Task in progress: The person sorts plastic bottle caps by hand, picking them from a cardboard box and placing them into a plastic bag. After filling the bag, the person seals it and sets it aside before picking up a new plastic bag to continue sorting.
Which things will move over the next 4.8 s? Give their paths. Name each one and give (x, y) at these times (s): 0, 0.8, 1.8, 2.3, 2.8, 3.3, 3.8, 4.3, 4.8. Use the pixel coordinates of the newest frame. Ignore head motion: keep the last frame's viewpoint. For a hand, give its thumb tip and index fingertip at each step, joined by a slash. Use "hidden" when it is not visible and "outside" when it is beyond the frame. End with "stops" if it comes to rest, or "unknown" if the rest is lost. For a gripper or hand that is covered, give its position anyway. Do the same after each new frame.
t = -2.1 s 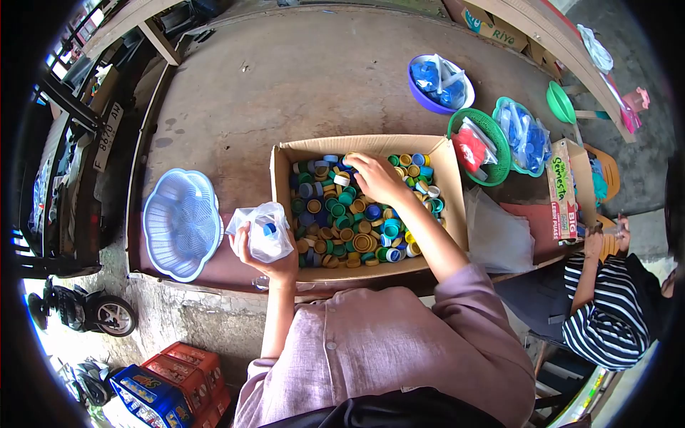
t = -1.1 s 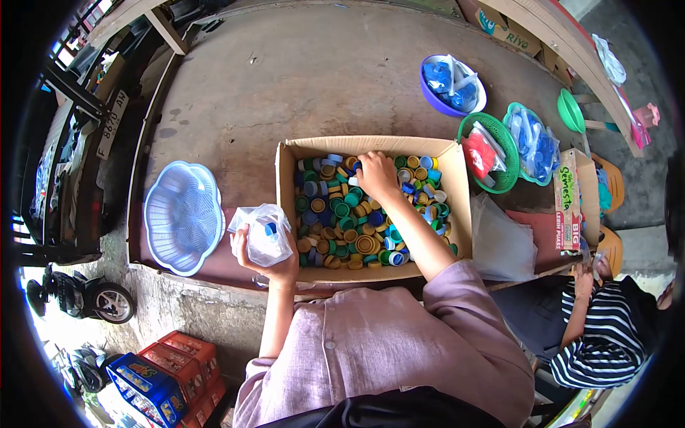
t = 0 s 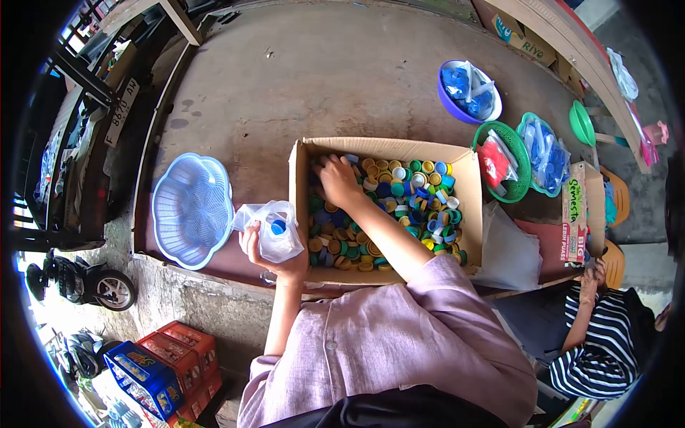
clear plastic bag: (273, 230) (305, 219) (279, 232) stops
blue bottle cap: hidden (381, 205) (420, 192) hidden hidden hidden hidden hidden hidden
left hand: (291, 221)/(253, 229) (327, 226)/(285, 207) (294, 218)/(257, 230) (291, 220)/(253, 225) (294, 219)/(255, 223) (295, 219)/(256, 222) (298, 219)/(258, 222) stops
right hand: (318, 181)/(317, 165) (381, 215)/(395, 188) (413, 196)/(420, 181) (362, 228)/(355, 205) (424, 209)/(427, 201) (376, 221)/(377, 205) (378, 214)/(381, 209) (396, 191)/(397, 184) (404, 236)/(390, 220)

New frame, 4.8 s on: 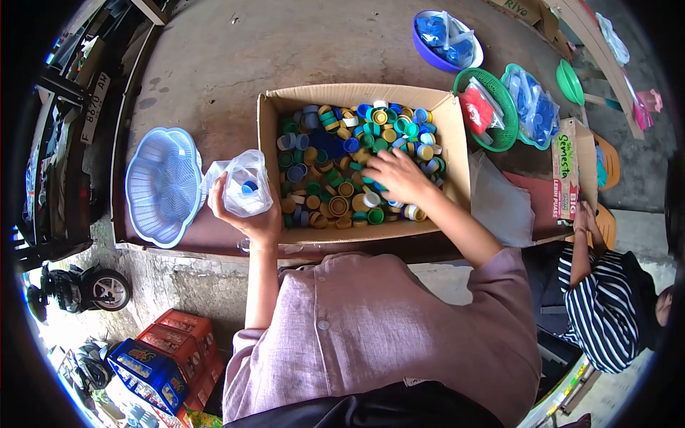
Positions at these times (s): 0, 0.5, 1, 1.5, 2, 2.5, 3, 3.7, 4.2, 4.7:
blue bottle cap: hidden hidden hidden hidden (396, 190) (408, 174) (408, 171) hidden hidden hidden
right hand: (384, 189)/(368, 172) (400, 214)/(403, 201) (413, 189)/(409, 181) (405, 213)/(408, 206) (400, 200)/(399, 180) (405, 185)/(411, 166) (407, 177)/(415, 166) (379, 188)/(375, 172) (382, 157)/(380, 146) (388, 156)/(381, 143)

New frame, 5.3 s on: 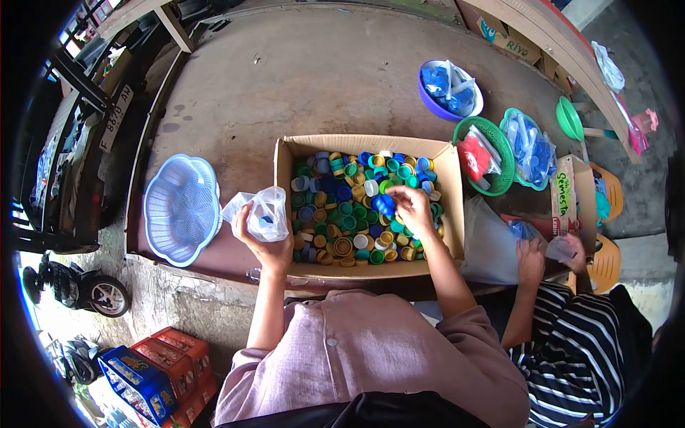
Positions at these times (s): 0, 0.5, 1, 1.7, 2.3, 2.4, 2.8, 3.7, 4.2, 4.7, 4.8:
blue bottle cap: (384, 203) (391, 197) (416, 184) (395, 196) (367, 213) (328, 229) (311, 226) hidden hidden hidden hidden
blue bottle cap: hidden hidden hidden hidden (328, 209) (286, 225) (264, 214) hidden hidden hidden hidden
blue bottle cap: hidden hidden hidden hidden hidden hidden hidden (418, 196) (317, 217) hidden hidden
right hand: (390, 197)/(385, 190) (391, 194)/(384, 188) (422, 173)/(414, 170) (375, 179)/(391, 176) (334, 219)/(336, 195) (301, 233)/(296, 201) (288, 229)/(287, 204) (414, 202)/(416, 185) (317, 230)/(320, 201) (400, 169)/(402, 156) (422, 173)/(425, 161)

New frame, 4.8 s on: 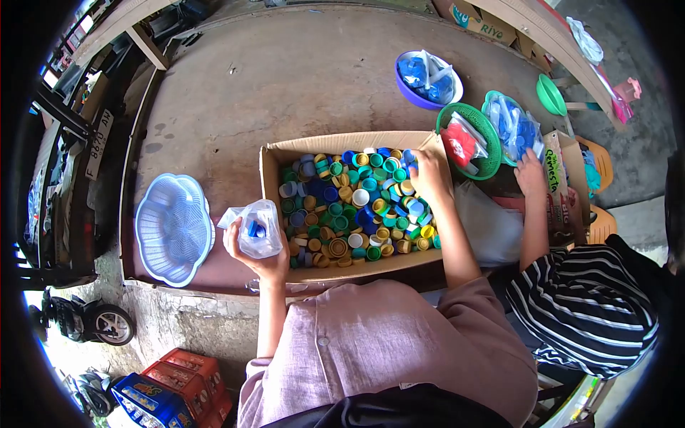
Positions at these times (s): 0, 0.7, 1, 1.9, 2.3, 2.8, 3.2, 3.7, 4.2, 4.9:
clear plastic bag: (256, 228) (254, 229) (254, 230) hidden hidden (254, 228) (255, 228) (253, 231) (322, 189) (343, 195)
blue bottle cap: (411, 163) (418, 173) (348, 158) hidden hidden hidden hidden hidden hidden hidden
blue bottle cap: hidden hidden hidden hidden (365, 167) (364, 166) (366, 164) (252, 234) hidden hidden
right hand: (409, 165)/(411, 153) (414, 178)/(415, 160) (357, 166)/(354, 152) (358, 168)/(354, 160) (380, 179)/(383, 172) (363, 171)/(369, 161) (366, 172)/(366, 154) (273, 238)/(265, 216) (381, 190)/(359, 149) (406, 190)/(387, 158)

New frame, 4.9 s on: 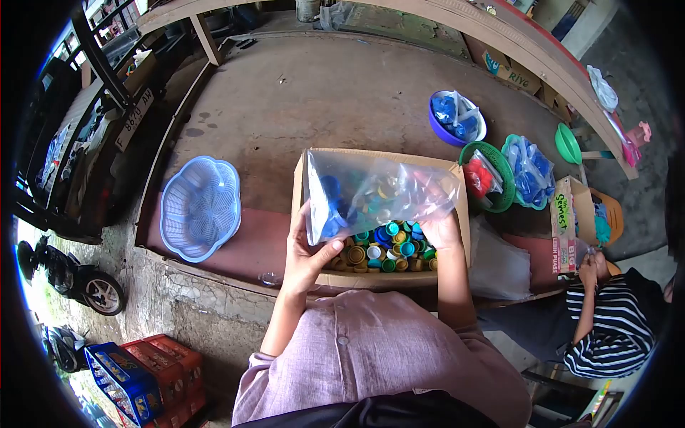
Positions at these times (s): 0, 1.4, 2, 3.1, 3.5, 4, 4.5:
clear plastic bag: (377, 195) (361, 200) (271, 223) (301, 221) stops
left hand: (339, 234)/(323, 196) (300, 212)/(311, 198) (303, 235)/(245, 197) (316, 220)/(272, 207) (318, 219)/(281, 203) stops
right hand: (430, 199)/(417, 172) (409, 208)/(404, 177) (282, 242)/(266, 218) (390, 249)/(391, 239) (395, 239)/(396, 234) (403, 237)/(402, 221) (403, 230)/(407, 216)

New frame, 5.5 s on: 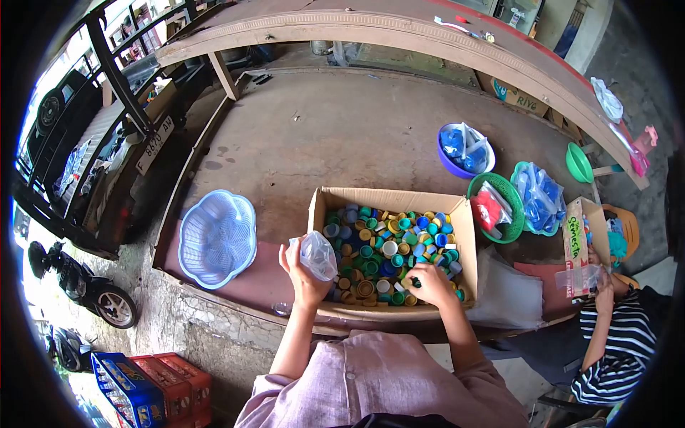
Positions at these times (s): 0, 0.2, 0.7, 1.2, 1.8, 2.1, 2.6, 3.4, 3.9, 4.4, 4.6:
blue bottle cap: hidden hidden hidden hidden (426, 276) (434, 271) (423, 257) hidden hidden hidden hidden
left hand: (328, 256)/(298, 237) (328, 255)/(301, 234) (328, 253)/(303, 233) (328, 254)/(306, 233) (327, 253)/(306, 233) (327, 252)/(305, 231) (334, 253)/(306, 230) (325, 252)/(313, 233) (331, 255)/(298, 233) (331, 259)/(303, 234) (333, 258)/(304, 232)
right hand: (410, 281)/(409, 275) (408, 288)/(406, 278) (427, 267)/(426, 259) (425, 278)/(426, 273) (423, 281)/(425, 271) (426, 273)/(430, 263) (420, 262)/(425, 249) (323, 263)/(320, 250) (314, 258)/(311, 255) (395, 271)/(390, 258) (389, 268)/(385, 259)

